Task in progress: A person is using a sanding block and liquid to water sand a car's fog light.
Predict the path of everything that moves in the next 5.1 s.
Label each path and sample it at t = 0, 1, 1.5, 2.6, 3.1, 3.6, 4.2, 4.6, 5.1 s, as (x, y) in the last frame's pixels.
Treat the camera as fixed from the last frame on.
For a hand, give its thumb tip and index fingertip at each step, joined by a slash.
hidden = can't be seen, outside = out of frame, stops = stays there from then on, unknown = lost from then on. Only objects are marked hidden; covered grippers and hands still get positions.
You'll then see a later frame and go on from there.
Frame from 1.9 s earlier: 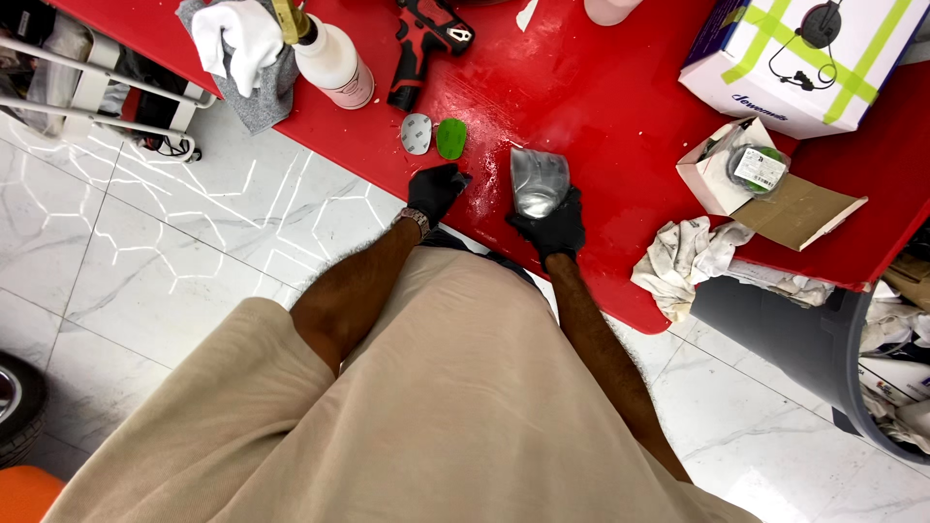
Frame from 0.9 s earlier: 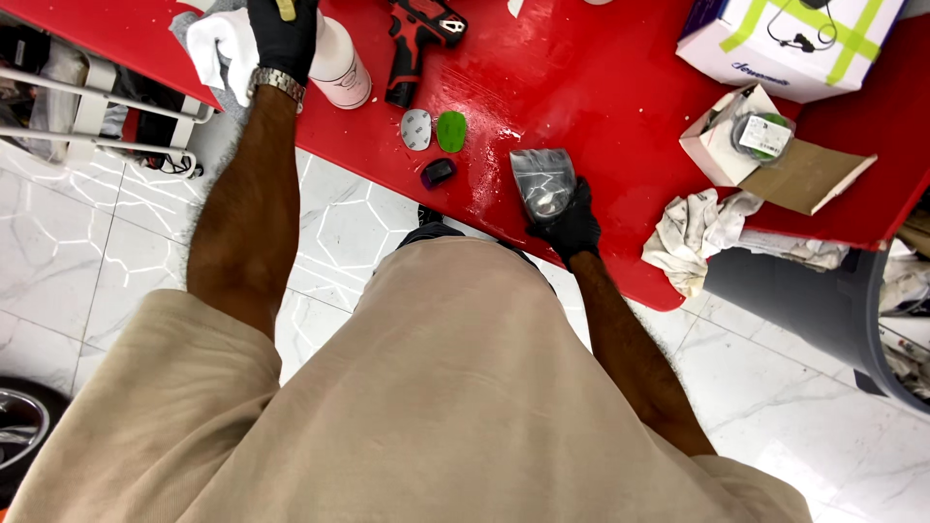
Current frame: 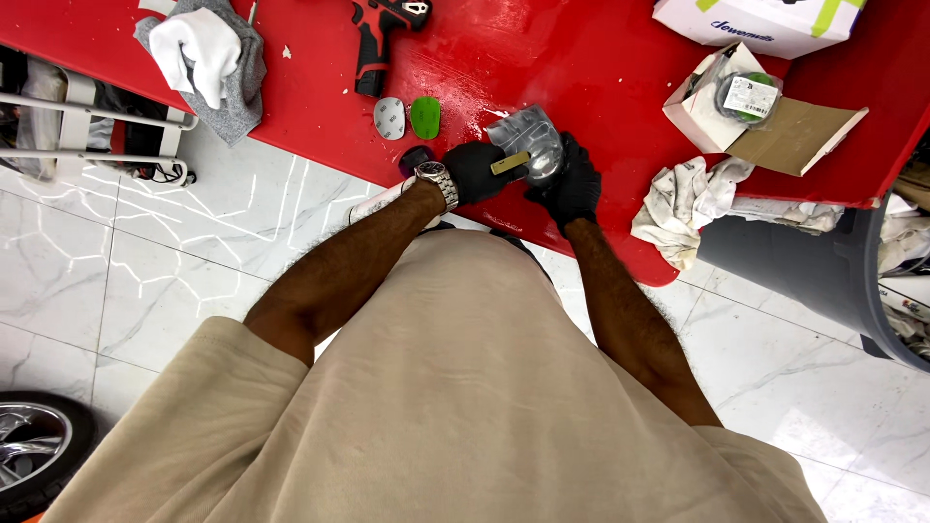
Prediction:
white spray bottle with gold trigger: (400, 196) (433, 198) (430, 201) (414, 205) (317, 117) (310, 106) (316, 108) (321, 111) (308, 108)
left hand: (522, 178)/(498, 180) (506, 158)/(488, 172) (496, 159)/(480, 178) (502, 170)/(482, 185) (261, 6)/(279, 17) (232, 43)/(240, 33) (258, 38)/(259, 29) (306, 77)/(244, 57) (442, 183)/(412, 149)
right hand: (527, 185)/(566, 133) (533, 204)/(570, 137) (532, 202)/(572, 136) (531, 200)/(571, 150) (524, 197)/(570, 147) (558, 161)/(568, 147) (553, 161)/(564, 147) (572, 161)/(567, 150) (564, 184)/(620, 158)

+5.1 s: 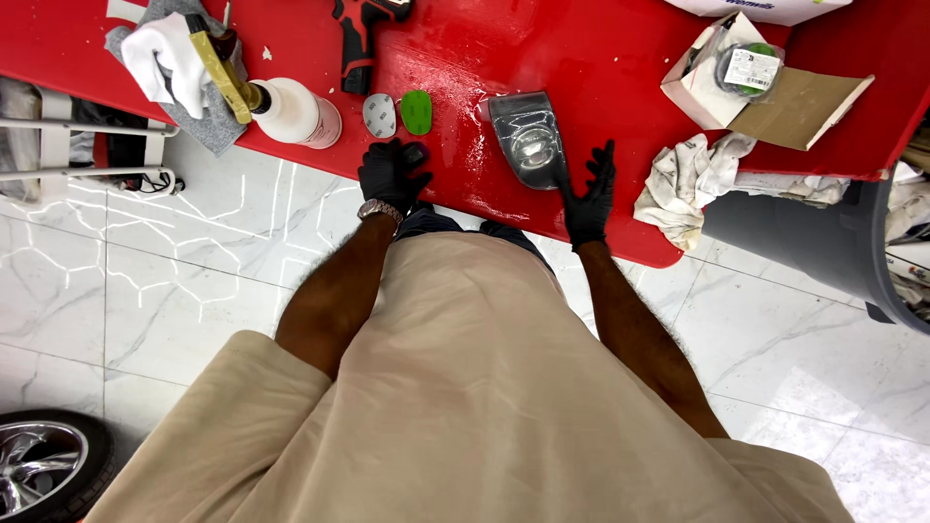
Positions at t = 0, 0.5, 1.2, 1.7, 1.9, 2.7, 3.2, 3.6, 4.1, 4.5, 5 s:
dark purple sanding block: (414, 154) (460, 129) (496, 132) (521, 135) hidden hidden hidden hidden hidden (498, 90) hidden
left hand: (431, 176)/(397, 143) (474, 131)/(459, 113) (512, 116)/(506, 105) (516, 129)/(510, 123) (493, 90)/(485, 89) (491, 95)/(488, 93) (515, 81)/(507, 77) (535, 118)/(523, 101) (536, 102)/(526, 97) (495, 96)/(484, 100) (528, 92)/(521, 85)
right hand: (556, 170)/(612, 140) (500, 178)/(566, 111) (496, 174)/(549, 124) (504, 168)/(553, 121) (498, 180)/(548, 121) (502, 179)/(549, 120) (506, 181)/(554, 120) (507, 176)/(554, 123) (501, 181)/(549, 125) stops

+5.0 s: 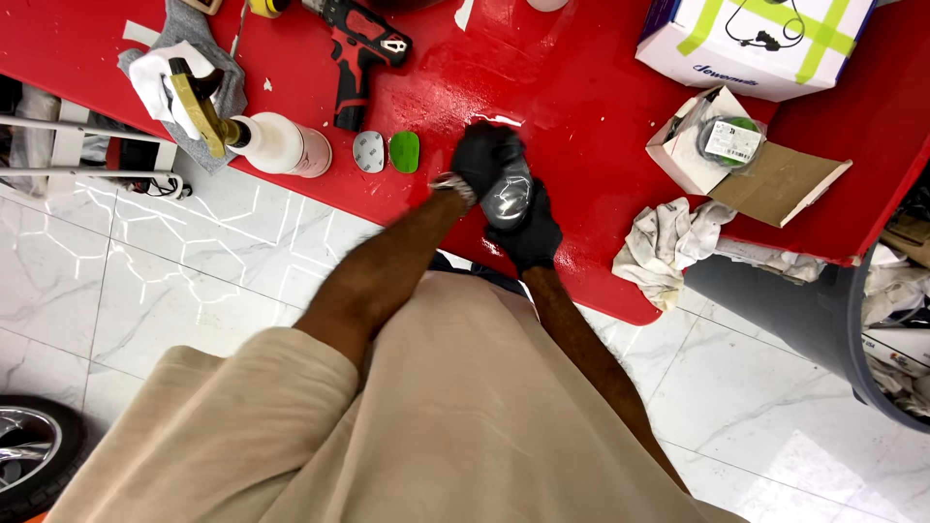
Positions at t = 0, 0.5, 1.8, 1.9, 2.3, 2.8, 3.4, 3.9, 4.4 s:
left hand: (514, 146)/(509, 139) (509, 150)/(504, 140) (499, 155)/(494, 145) (533, 149)/(527, 144) (532, 156)/(529, 145) (510, 174)/(512, 157) (514, 156)/(511, 142) (539, 153)/(536, 136) (523, 153)/(520, 136)

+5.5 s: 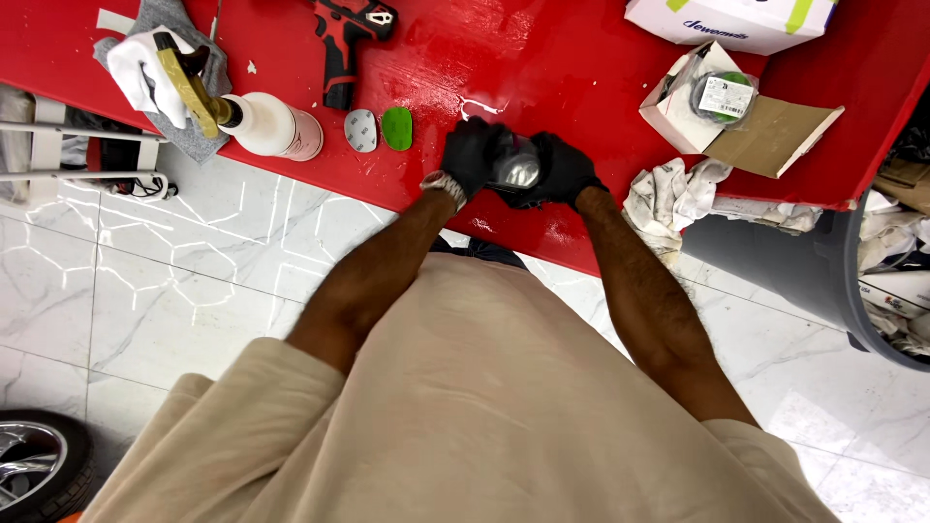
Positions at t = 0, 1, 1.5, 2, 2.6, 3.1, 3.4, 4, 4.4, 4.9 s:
left hand: (503, 153)/(505, 136) (515, 131)/(500, 135) (514, 153)/(507, 150) (505, 170)/(503, 158) (515, 156)/(507, 151) (511, 161)/(508, 157) (508, 160)/(501, 155) (510, 118)/(497, 125) (516, 121)/(511, 116) (513, 153)/(511, 141)

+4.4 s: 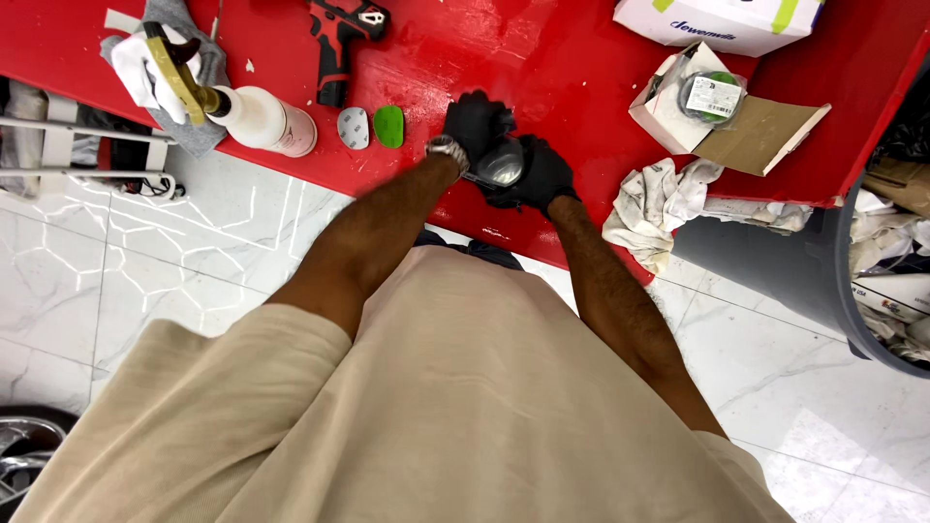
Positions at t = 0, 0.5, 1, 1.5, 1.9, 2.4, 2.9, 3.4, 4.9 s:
clear fog light: (497, 160) (507, 160) (497, 156) (497, 169) (506, 166) (495, 157) (507, 159) (487, 151) (477, 159)
dark purple sanding block: hidden hidden hidden hidden hidden (502, 168) (504, 167) (505, 166) (350, 157)
left hand: (505, 125)/(501, 120) (501, 155)/(499, 143) (504, 167)/(497, 159) (502, 149)/(493, 145) (517, 161)/(500, 143) (503, 183)/(498, 169) (503, 152)/(503, 141) (505, 160)/(510, 154) (363, 154)/(346, 155)
right hand: (487, 205)/(515, 145) (492, 203)/(518, 147) (484, 199)/(510, 148) (483, 198)/(510, 150) (487, 192)/(516, 148) (484, 196)/(515, 151) (479, 191)/(517, 151) (487, 183)/(513, 153) (469, 198)/(515, 160)

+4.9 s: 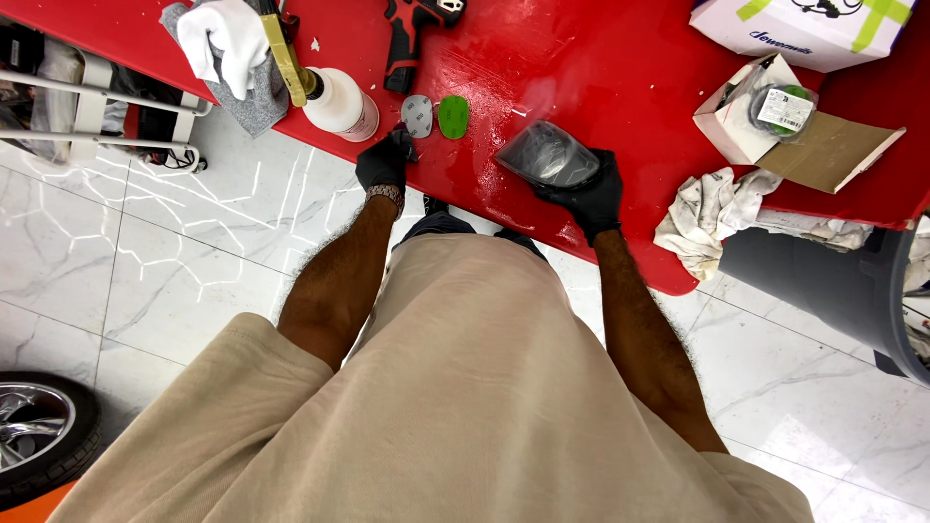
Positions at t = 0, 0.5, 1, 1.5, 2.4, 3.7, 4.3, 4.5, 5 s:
dark purple sanding block: (403, 142) (390, 135) stops
green sanding disc: (452, 116) (452, 116) (452, 116) (450, 100) (497, 95) (536, 102) (550, 109) (544, 124) (561, 159)
left hand: (416, 140)/(396, 139) (393, 130)/(379, 132) (441, 111)/(435, 123) (456, 107)/(438, 116) (496, 110)/(491, 85) (525, 109)/(525, 96) (550, 119)/(537, 105) (535, 138)/(532, 114) (546, 157)/(546, 139)
right hand: (536, 195)/(585, 159) (533, 194)/(578, 160) (530, 193)/(578, 158) (534, 197)/(577, 159) (532, 197)/(577, 155) (543, 203)/(589, 164) (537, 197)/(603, 137) (533, 199)/(579, 152) (531, 188)/(575, 148)

